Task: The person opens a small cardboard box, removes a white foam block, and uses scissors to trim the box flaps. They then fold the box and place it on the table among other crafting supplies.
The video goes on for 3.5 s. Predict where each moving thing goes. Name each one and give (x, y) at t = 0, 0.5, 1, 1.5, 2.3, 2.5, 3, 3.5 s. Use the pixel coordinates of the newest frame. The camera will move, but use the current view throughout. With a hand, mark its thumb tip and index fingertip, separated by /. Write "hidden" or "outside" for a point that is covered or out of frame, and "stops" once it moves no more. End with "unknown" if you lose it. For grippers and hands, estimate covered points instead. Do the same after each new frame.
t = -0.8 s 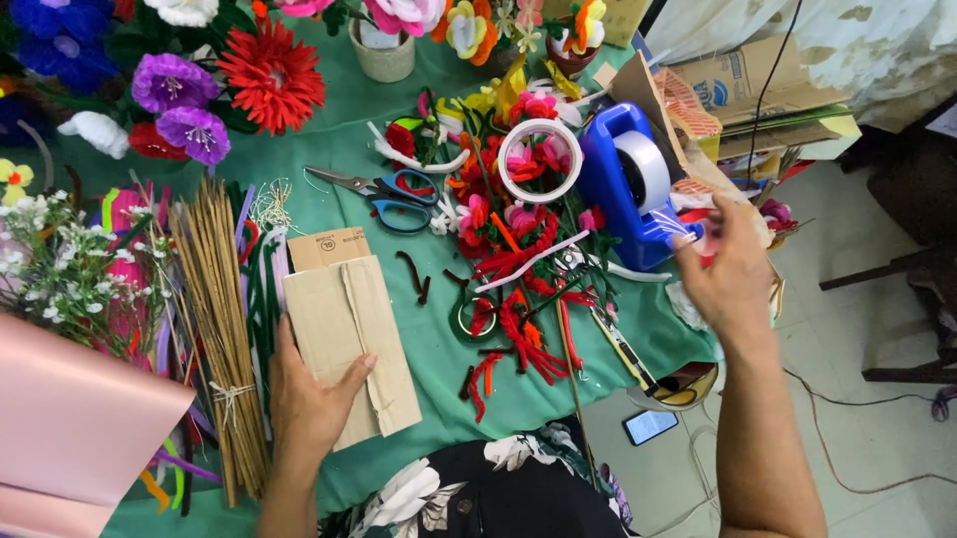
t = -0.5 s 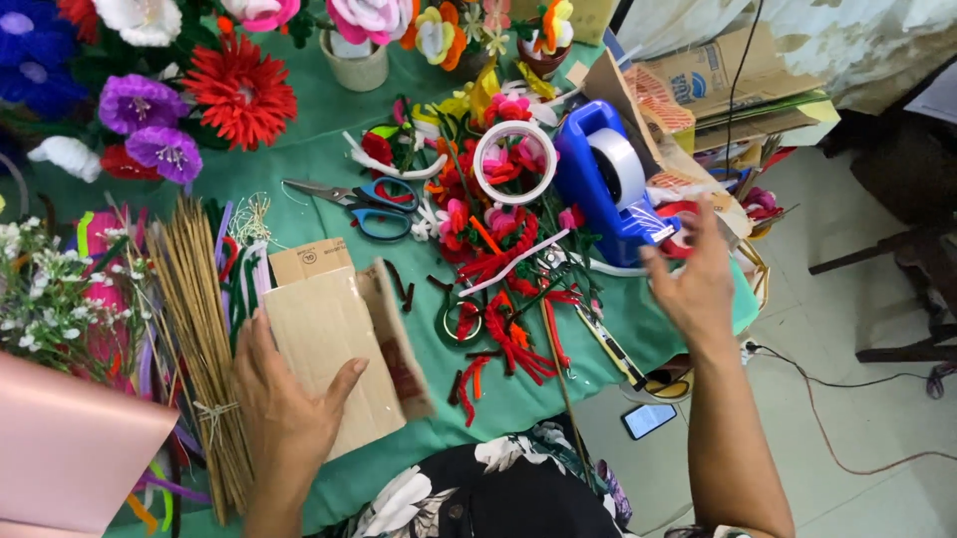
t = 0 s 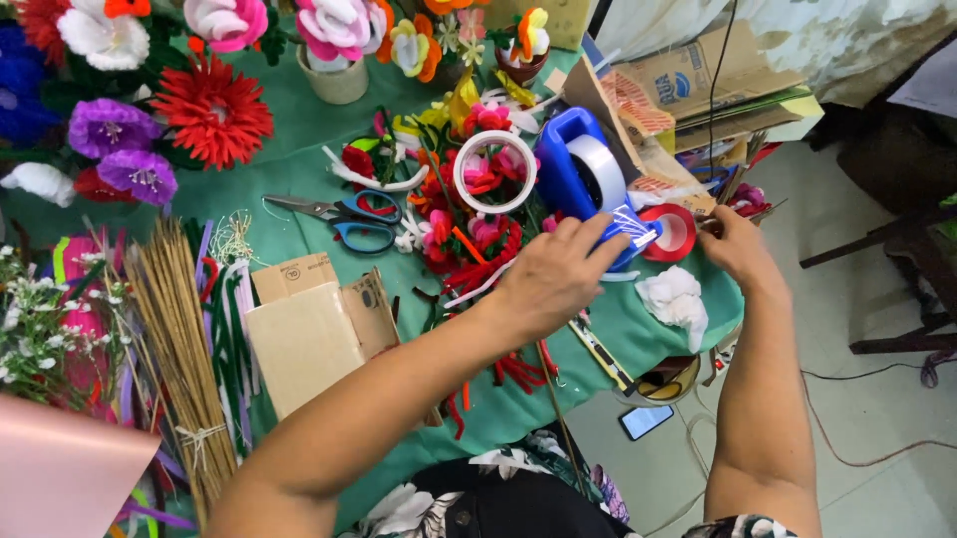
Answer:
blue tape dispenser: (588, 182) (580, 170) (575, 169) (570, 174) (563, 176) (567, 176) (572, 192) (572, 192)
red tape roll: (668, 232) (668, 232) (668, 232) (668, 232) (668, 232) (668, 232) (662, 235) (647, 262)
left hand: (597, 282)/(622, 231) (656, 240)/(666, 231) (654, 236)/(660, 226) (646, 239)/(646, 240) (611, 260)/(607, 261) (608, 263)/(609, 259) (605, 374)/(608, 367) (524, 453)/(551, 416)
right hand: (701, 234)/(702, 222) (691, 234)/(701, 220) (690, 233)/(703, 235) (710, 227)/(715, 233) (715, 227)/(719, 232) (722, 224)/(728, 227) (671, 236)/(701, 244) (665, 248)/(686, 263)

